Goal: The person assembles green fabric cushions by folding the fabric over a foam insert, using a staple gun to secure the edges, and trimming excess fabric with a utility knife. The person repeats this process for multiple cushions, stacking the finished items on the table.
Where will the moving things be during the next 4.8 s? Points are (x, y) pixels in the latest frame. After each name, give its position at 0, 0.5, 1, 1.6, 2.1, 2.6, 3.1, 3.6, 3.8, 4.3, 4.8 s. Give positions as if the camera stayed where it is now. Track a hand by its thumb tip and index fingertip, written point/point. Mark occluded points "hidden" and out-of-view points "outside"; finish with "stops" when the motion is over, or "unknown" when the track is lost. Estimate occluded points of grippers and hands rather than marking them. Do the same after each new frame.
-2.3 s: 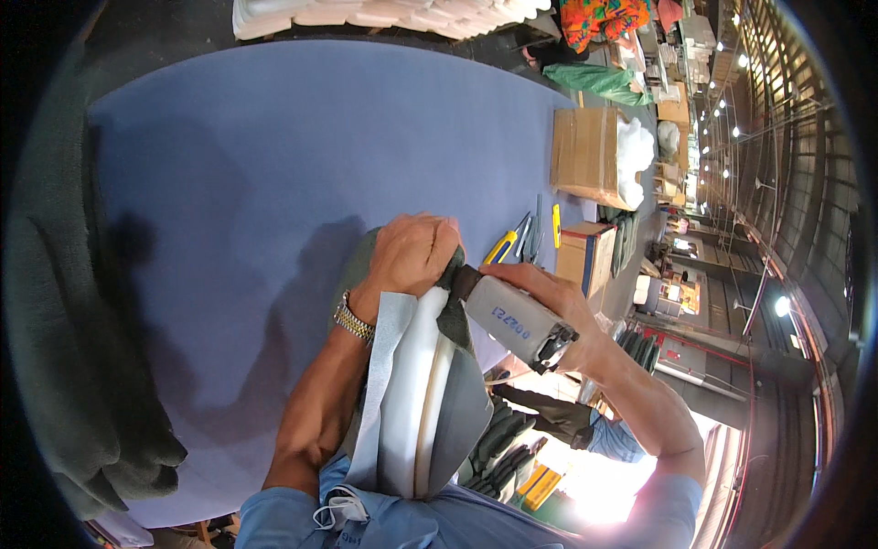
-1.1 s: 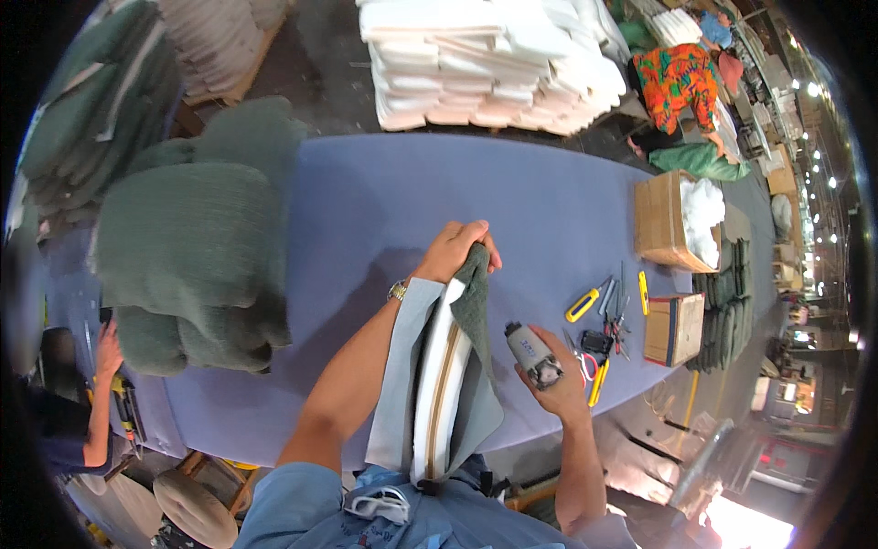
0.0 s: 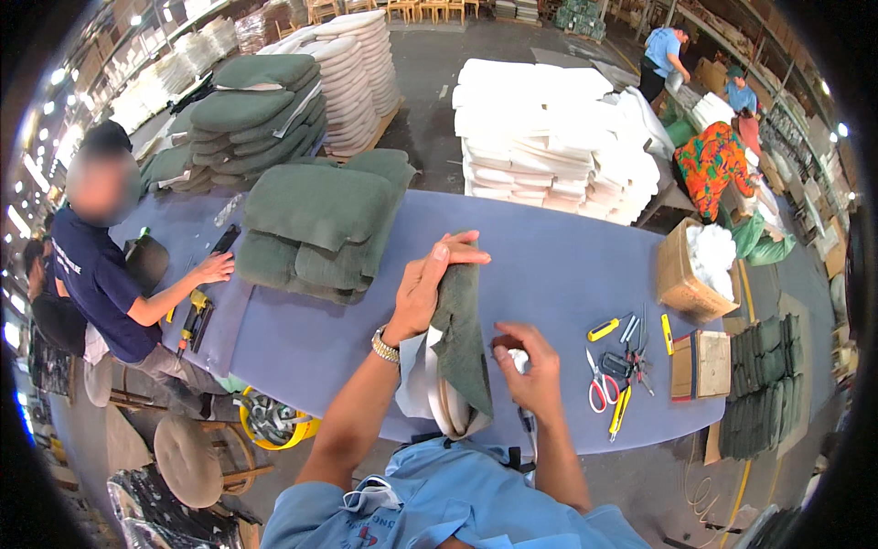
green fabric cushion with exposed white foam: (450, 350) (508, 361) (485, 367) (488, 390) (483, 336) (479, 348) (483, 356) (487, 360) (489, 358) (493, 354) (490, 362)
large yellow utility knife: (620, 410) (620, 410) (620, 410) (620, 410) (620, 410) (620, 410) (620, 410) (620, 410) (616, 413) (580, 434) (530, 452)
left hand: (438, 246)/(483, 260) (501, 269)/(533, 267) (462, 281)/(484, 265) (430, 364)/(416, 353) (457, 419)/(427, 409) (470, 414)/(444, 408) (443, 419)/(440, 437) (451, 418)/(444, 436) (460, 414)/(442, 434) (473, 415)/(443, 428) (476, 424)/(451, 422)
right hand: (497, 350)/(500, 330) (514, 390)/(541, 353) (515, 341)/(503, 341) (473, 333)/(482, 329) (446, 391)/(448, 384) (464, 397)/(469, 394) (540, 387)/(537, 381) (616, 412)/(630, 407) (613, 414)/(620, 412) (579, 414)/(574, 413) (538, 411)/(529, 414)

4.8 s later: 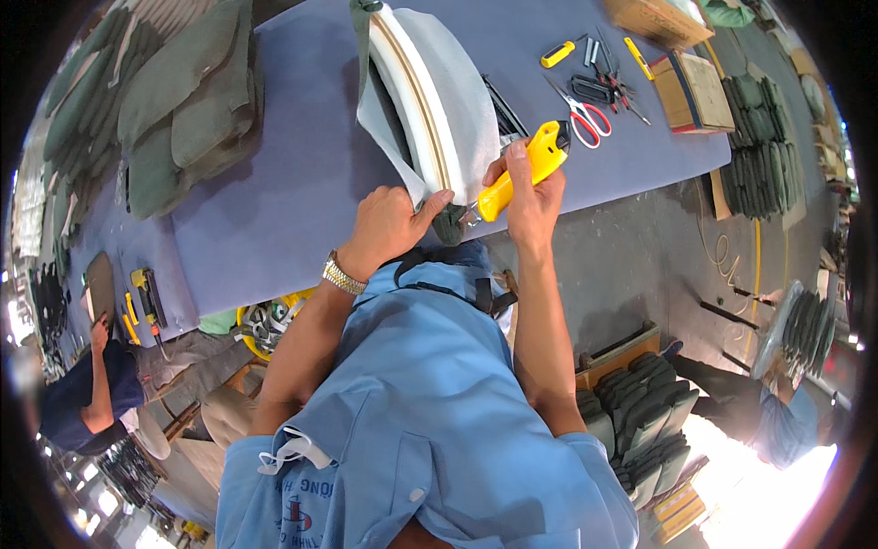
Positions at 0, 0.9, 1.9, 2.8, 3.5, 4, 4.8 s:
green fabric cushion with exposed white foam: (425, 117) (429, 103) (425, 105) (424, 114) (423, 108) (423, 110) (386, 127)
large yellow utility knife: (520, 173) (507, 136) (480, 106) (491, 134) (484, 128) (491, 136) (442, 226)
left hand: (444, 199)/(416, 214) (467, 203)/(454, 215) (462, 216)/(456, 224) (449, 222)/(449, 227) (451, 221)/(450, 228) (448, 224)/(448, 239) (354, 153)/(349, 89)
right hand: (513, 142)/(504, 153) (483, 140)/(486, 152) (462, 123)/(468, 137) (469, 139)/(468, 155) (465, 134)/(464, 153) (467, 134)/(466, 148) (420, 247)/(440, 204)

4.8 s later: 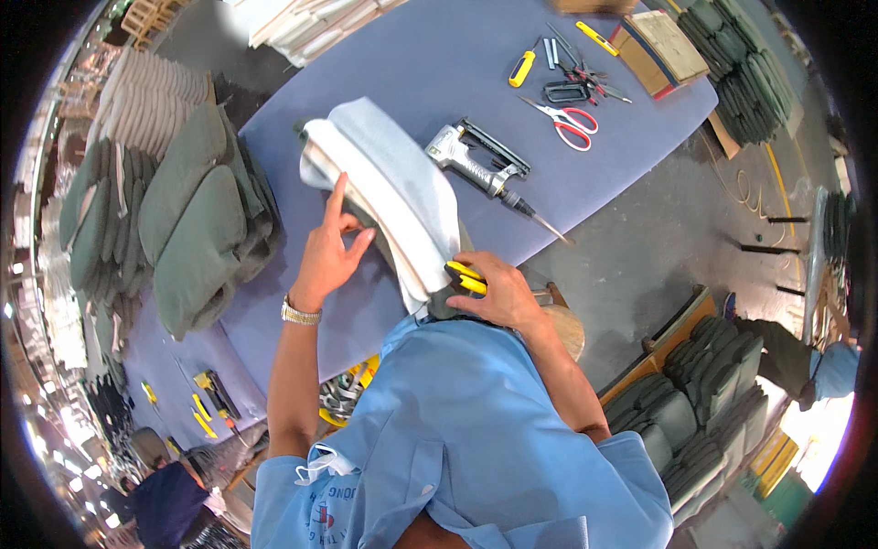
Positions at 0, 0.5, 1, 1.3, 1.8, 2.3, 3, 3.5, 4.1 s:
green fabric cushion with exposed white foam: (388, 203) (377, 197) (385, 189) (392, 191) (400, 185) (399, 187) (402, 186) (403, 185) (358, 261)
large yellow utility knife: (466, 279) (545, 190) (542, 150) stops
left hand: (369, 235)/(343, 179) (387, 227)/(397, 204) (404, 209)/(411, 202) (402, 209)/(409, 199) (422, 199)/(426, 192) (425, 196)/(430, 190) (423, 200)/(429, 193) (414, 203)/(421, 192) (377, 288)/(354, 297)
right hand: (453, 300)/(460, 257) (543, 205)/(548, 183) unknown

